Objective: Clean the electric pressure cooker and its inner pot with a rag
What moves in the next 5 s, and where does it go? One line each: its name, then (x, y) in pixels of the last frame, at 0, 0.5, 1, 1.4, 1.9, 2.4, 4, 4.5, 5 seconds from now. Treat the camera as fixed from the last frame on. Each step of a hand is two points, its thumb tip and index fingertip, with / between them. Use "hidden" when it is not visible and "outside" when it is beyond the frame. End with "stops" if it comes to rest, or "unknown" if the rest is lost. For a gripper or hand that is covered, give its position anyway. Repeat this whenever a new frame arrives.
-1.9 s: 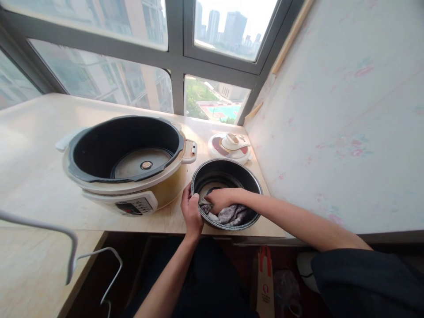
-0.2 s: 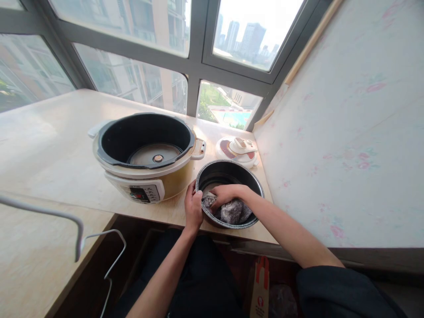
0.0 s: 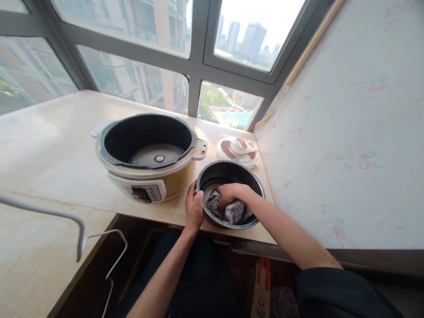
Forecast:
grey-purple fluffy rag: (229, 209) (231, 212) (222, 204) (226, 192) (248, 212) (217, 192) (221, 201) (237, 210) (221, 198)
right hand: (221, 215)/(219, 200) (229, 220)/(220, 202) (210, 199)/(206, 188) (226, 180)/(223, 175) (236, 213)/(235, 206) (209, 181)/(207, 180) (213, 188)/(211, 181) (230, 207)/(228, 205) (214, 187)/(212, 182)

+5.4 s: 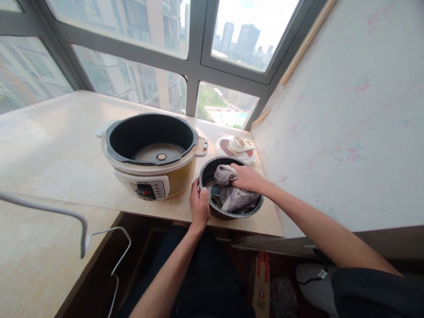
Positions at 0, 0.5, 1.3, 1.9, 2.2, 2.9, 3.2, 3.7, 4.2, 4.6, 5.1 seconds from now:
gold inner pot with black lining: (231, 188) (228, 188) (235, 197) (235, 197) (235, 197) (235, 197) (235, 197) (235, 197) (235, 197) (234, 188) (241, 190)
grey-purple fluffy rag: (235, 190) (286, 191) (299, 192) (287, 196) (278, 195) (269, 200) (268, 207) (279, 208) (291, 207) (308, 205) (308, 216)
left hand: (203, 188)/(204, 177) (203, 186)/(206, 178) (279, 250)/(269, 218) (277, 207)/(262, 188) (283, 208)/(257, 187) (260, 201)/(251, 184) (259, 205)/(254, 186) (274, 213)/(265, 191) (272, 207)/(262, 191) (235, 215)/(234, 219) (241, 192)/(241, 194)
right hand: (231, 182)/(230, 173) (301, 183)/(309, 179) (328, 186)/(325, 179) (294, 196)/(288, 187) (280, 202)/(270, 196) (282, 207)/(263, 194) (292, 207)/(267, 194) (275, 203)/(267, 189) (304, 191)/(292, 185) (324, 200)/(322, 195) (316, 214)/(322, 208)

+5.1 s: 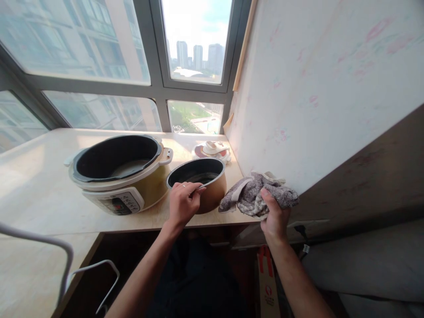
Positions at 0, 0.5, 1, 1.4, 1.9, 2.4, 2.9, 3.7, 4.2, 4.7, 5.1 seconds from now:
gold inner pot with black lining: (197, 185) (207, 183) (202, 186) (202, 187) (197, 189) (196, 193) (193, 194) (204, 190) (198, 190) (196, 193) (197, 197)
grey-purple fluffy rag: (258, 194) (219, 193) (236, 181) (241, 176) (240, 177) (239, 184) (229, 196) (235, 183) (238, 176) (240, 180) (245, 189)
left hand: (202, 187)/(203, 189) (203, 189)/(208, 193) (194, 184)/(196, 186) (186, 185)/(187, 186) (182, 181)/(184, 186) (192, 187)/(195, 183) (206, 183)/(206, 190) (188, 179)/(194, 184) (174, 179)/(180, 187) (171, 180)/(178, 190) (197, 196)/(198, 188)
right hand: (261, 190)/(269, 185) (213, 198)/(220, 179) (228, 174)/(231, 167) (233, 166)/(231, 159) (231, 169)/(224, 156) (230, 176)/(225, 166) (217, 187)/(218, 181) (228, 174)/(226, 158) (226, 165)/(221, 159) (231, 167)/(226, 166) (234, 177)/(233, 173)

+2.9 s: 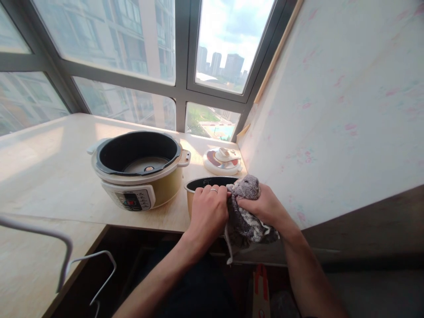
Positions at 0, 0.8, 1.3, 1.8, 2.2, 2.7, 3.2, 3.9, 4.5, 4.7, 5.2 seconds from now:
gold inner pot with black lining: (215, 203) (224, 201) (218, 200) (218, 204) (220, 208) (218, 202) (221, 200) (219, 195) (221, 201) (221, 200) (227, 187)
grey-purple fluffy rag: (248, 210) (254, 197) (257, 190) (258, 194) (263, 206) (245, 216) (251, 204) (258, 189) (258, 217) (253, 217) (235, 228)
left hand: (225, 192)/(224, 199) (207, 185)/(211, 191) (193, 183)/(196, 191) (191, 184)/(194, 194) (216, 205)/(216, 197) (222, 204)/(225, 205) (211, 186)/(211, 191) (194, 181)/(193, 191) (195, 185)/(196, 193) (194, 183)/(196, 190) (200, 178)/(199, 187)
right hand: (237, 199)/(237, 193) (248, 187)/(247, 170) (247, 177)/(239, 170) (250, 179)/(243, 177) (254, 191)/(251, 186) (238, 204)/(240, 195) (246, 190)/(252, 182) (248, 171)/(246, 169) (243, 182)/(244, 185) (246, 188)/(246, 193) (252, 206)/(250, 207)

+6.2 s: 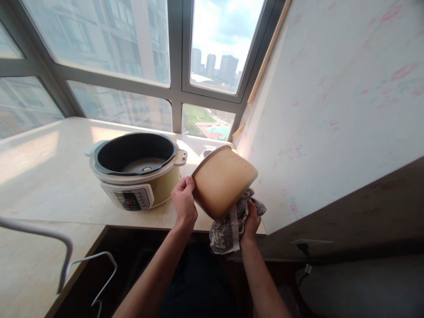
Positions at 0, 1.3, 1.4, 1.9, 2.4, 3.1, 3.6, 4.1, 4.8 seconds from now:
gold inner pot with black lining: (223, 182) (225, 188) (225, 188) (235, 185) (239, 185) (242, 187) stops
grey-purple fluffy rag: (233, 225) (242, 228) (242, 228) (242, 229) (243, 229) (237, 237) (229, 223) (218, 204) (141, 187)
left hand: (194, 176)/(192, 189) (223, 185)/(224, 188) (223, 185)/(225, 188) (236, 190)/(236, 191) (243, 193)/(244, 193) (245, 201)/(245, 202) (241, 202)/(242, 197) (196, 220)/(199, 203) (134, 200)/(127, 187)
right hand: (248, 199)/(246, 201) (260, 206)/(255, 205) (260, 206)/(255, 206) (260, 208)/(255, 208) (260, 209)/(254, 209) (255, 215)/(250, 215) unknown

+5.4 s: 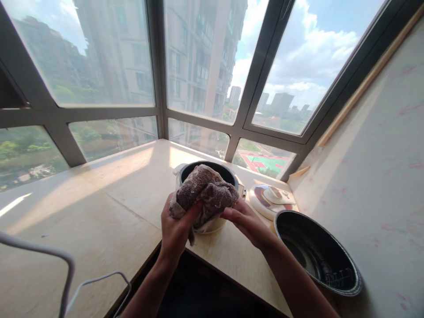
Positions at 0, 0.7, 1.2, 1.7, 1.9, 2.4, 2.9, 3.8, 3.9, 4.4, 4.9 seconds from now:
grey-purple fluffy rag: (202, 196) (212, 170) (217, 183) (210, 197) (205, 197) (203, 197) (205, 198) (209, 199) (209, 198) (226, 184) (227, 177)
left hand: (201, 202)/(189, 194) (209, 171)/(207, 165) (219, 188)/(218, 177) (211, 201)/(221, 202) (201, 200)/(212, 204) (196, 195)/(201, 196) (197, 195)/(199, 193) (201, 199)/(203, 196) (200, 199)/(204, 196) (222, 190)/(222, 187) (228, 175)/(228, 173)
right hand: (226, 210)/(215, 193) (227, 181)/(228, 173) (229, 183)/(229, 173) (231, 184)/(229, 172) (231, 184)/(230, 172) (230, 184)/(229, 172) (228, 184)/(227, 175) (229, 184)/(227, 177) (229, 183)/(228, 177) (236, 176)/(232, 171) (236, 170)/(232, 171)

